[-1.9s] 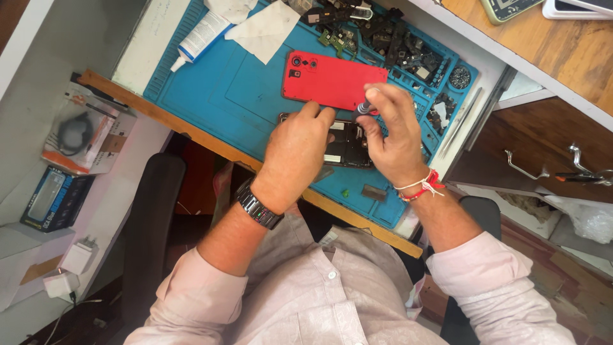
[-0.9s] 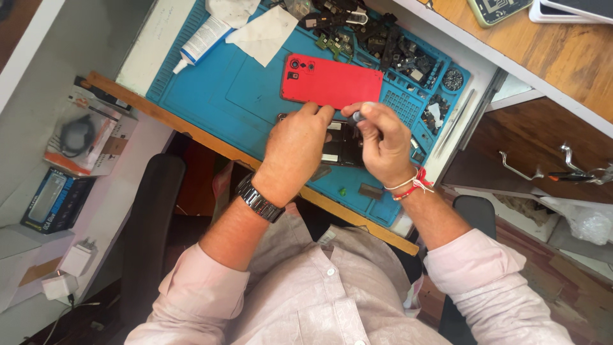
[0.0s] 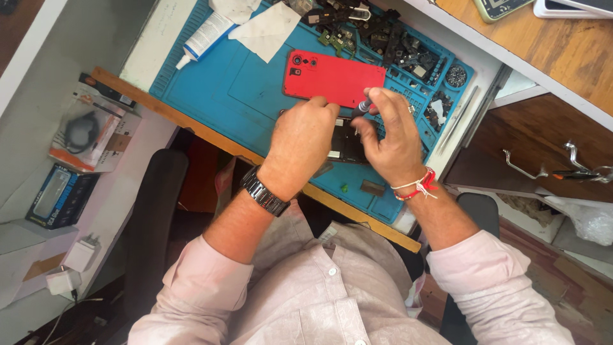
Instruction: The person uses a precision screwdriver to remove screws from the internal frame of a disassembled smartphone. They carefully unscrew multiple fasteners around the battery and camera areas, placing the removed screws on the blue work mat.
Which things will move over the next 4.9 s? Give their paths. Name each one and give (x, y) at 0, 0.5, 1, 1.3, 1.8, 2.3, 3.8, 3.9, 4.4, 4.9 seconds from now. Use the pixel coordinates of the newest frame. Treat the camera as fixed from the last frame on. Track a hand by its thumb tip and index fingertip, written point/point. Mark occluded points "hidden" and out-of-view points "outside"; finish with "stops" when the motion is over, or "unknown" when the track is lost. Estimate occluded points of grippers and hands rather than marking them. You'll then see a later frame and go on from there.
silver-blue precision screwdriver: (365, 105) (382, 100) (377, 112) (363, 133) (370, 121) (368, 124) (363, 130) (363, 129) (365, 124) (363, 123)
left hand: (322, 127)/(328, 119) (340, 124)/(342, 122) (329, 95)/(328, 88) (333, 103)/(323, 103) (326, 137)/(316, 125) (326, 137)/(317, 122) stops
right hand: (361, 118)/(372, 88) (372, 112)/(411, 78) (365, 127)/(398, 88) (361, 142)/(369, 124) (364, 128)/(379, 110) (359, 130)/(380, 112) (365, 135)/(367, 122) (372, 134)/(366, 120) (368, 131)/(369, 111) (370, 128)/(370, 110)

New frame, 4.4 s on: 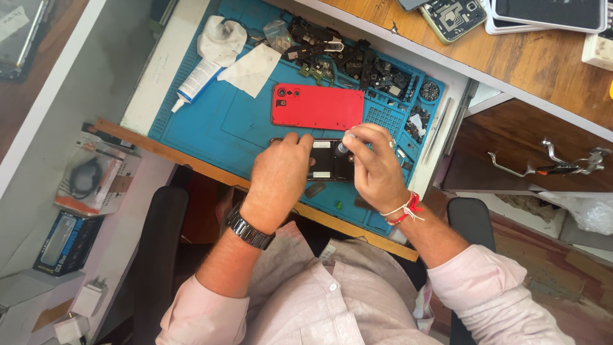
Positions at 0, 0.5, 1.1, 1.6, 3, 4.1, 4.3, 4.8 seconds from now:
silver-blue precision screwdriver: (344, 147) (341, 146) (343, 140) (382, 135) (361, 159) stops
left hand: (311, 161)/(304, 150) (309, 161)/(305, 151) (322, 160)/(322, 152) (322, 157)/(325, 152) (322, 167)/(318, 154) stops
right hand: (348, 152)/(344, 135) (350, 149)/(345, 134) (339, 154)/(354, 124) (371, 149)/(406, 114) (361, 164)/(371, 149) (356, 163)/(369, 152) (359, 164)/(369, 147) (367, 159)/(369, 145)

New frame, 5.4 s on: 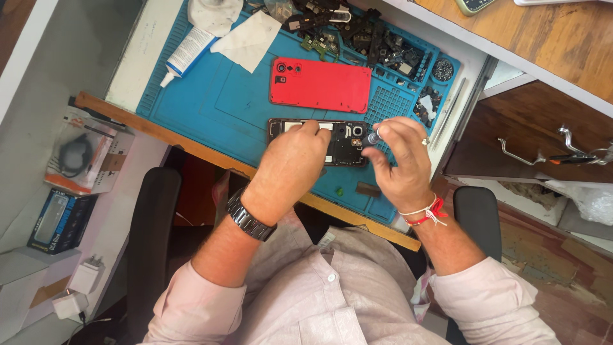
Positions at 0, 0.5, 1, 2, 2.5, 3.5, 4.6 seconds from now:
silver-blue precision screwdriver: (373, 138) (376, 136) (389, 119) (367, 134) (372, 133) stops
left hand: (317, 160)/(318, 144) (318, 166)/(317, 147) (325, 157)/(308, 150) stops
right hand: (370, 143)/(381, 126) (376, 142)/(386, 120) (377, 133)/(415, 97) (365, 136)/(381, 124) (361, 138)/(383, 123) (365, 140)/(379, 126) (363, 136)/(381, 120)

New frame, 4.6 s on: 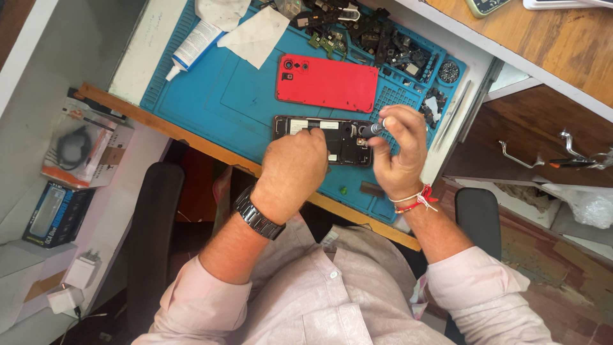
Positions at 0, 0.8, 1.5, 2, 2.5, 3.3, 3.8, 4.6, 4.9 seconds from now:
silver-blue precision screwdriver: (376, 127) (374, 124) (373, 119) (377, 115) (382, 117) (380, 109) (416, 110) (385, 142) (372, 156)
small dark metal shield plate: hidden hidden hidden (328, 168) (301, 143) (258, 104) stops
left hand: (324, 162)/(311, 148) (325, 163)/(314, 144) (338, 163)/(337, 116) (310, 176)/(312, 177) (314, 173)/(316, 170) (329, 121)/(325, 118) (339, 107)/(343, 106) (328, 117)/(317, 118) (325, 145)/(318, 138)
right hand: (369, 134)/(389, 118) (371, 129)/(384, 112) (378, 124)/(383, 105) (380, 122)/(389, 98) (372, 125)/(391, 101) (371, 126)/(397, 92) (397, 122)/(449, 93) (372, 157)/(407, 126) (362, 162)/(385, 151)

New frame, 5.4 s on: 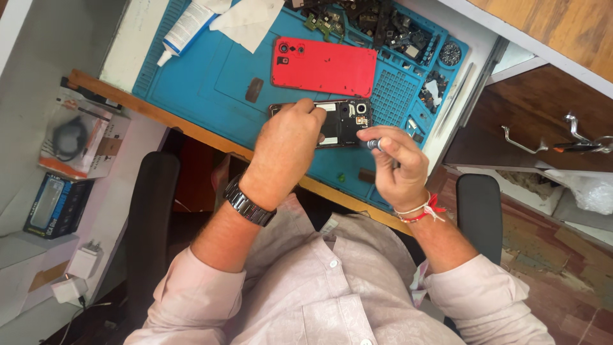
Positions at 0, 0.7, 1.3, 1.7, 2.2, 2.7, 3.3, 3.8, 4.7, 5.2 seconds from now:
silver-blue precision screwdriver: (373, 144) (377, 137) (372, 137) (371, 139) (371, 138) (370, 134) (377, 134) (384, 129) (413, 64) (395, 158)
left hand: (318, 138)/(315, 126) (320, 138)/(316, 124) (315, 134)/(309, 123) (324, 150)/(310, 118) (356, 127)/(328, 86) (342, 129)/(335, 103) (340, 128)/(332, 107) stops
right hand: (369, 145)/(383, 135) (369, 142)/(387, 131) (375, 139)/(384, 129) (367, 147)/(381, 130) (373, 143)/(382, 126) (377, 142)/(384, 122) (368, 148)/(396, 117) (372, 144)/(410, 108) (392, 71)/(400, 66) (374, 146)/(375, 136)

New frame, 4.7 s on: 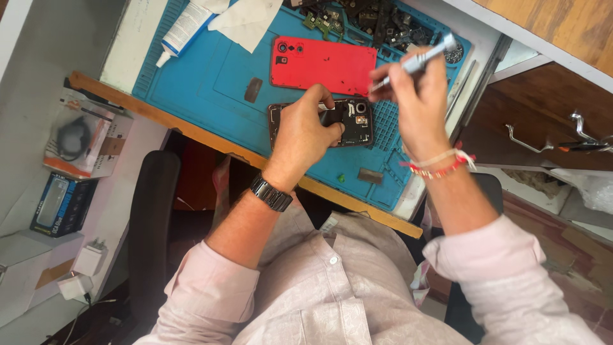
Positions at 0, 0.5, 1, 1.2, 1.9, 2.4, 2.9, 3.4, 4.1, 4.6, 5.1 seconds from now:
silver-blue precision screwdriver: (415, 63) (396, 158) (370, 143) (370, 139) (367, 142) (358, 135) (358, 129) (357, 124) (357, 122) (356, 123) (364, 133)
left hand: (341, 128)/(329, 106) (343, 127)/(330, 106) (343, 125)/(330, 105) (343, 125)/(329, 105) (344, 125)/(330, 107) (344, 126)/(327, 106) (335, 117)/(325, 104) stops
right hand: (394, 70)/(402, 65) (376, 145)/(377, 136) (365, 143)/(363, 139) (357, 142)/(361, 131) (350, 146)/(358, 131) (341, 140)/(363, 113) (334, 138)/(363, 112) (337, 135)/(361, 107) (333, 136)/(362, 108) (339, 138)/(362, 109) (341, 144)/(368, 121)

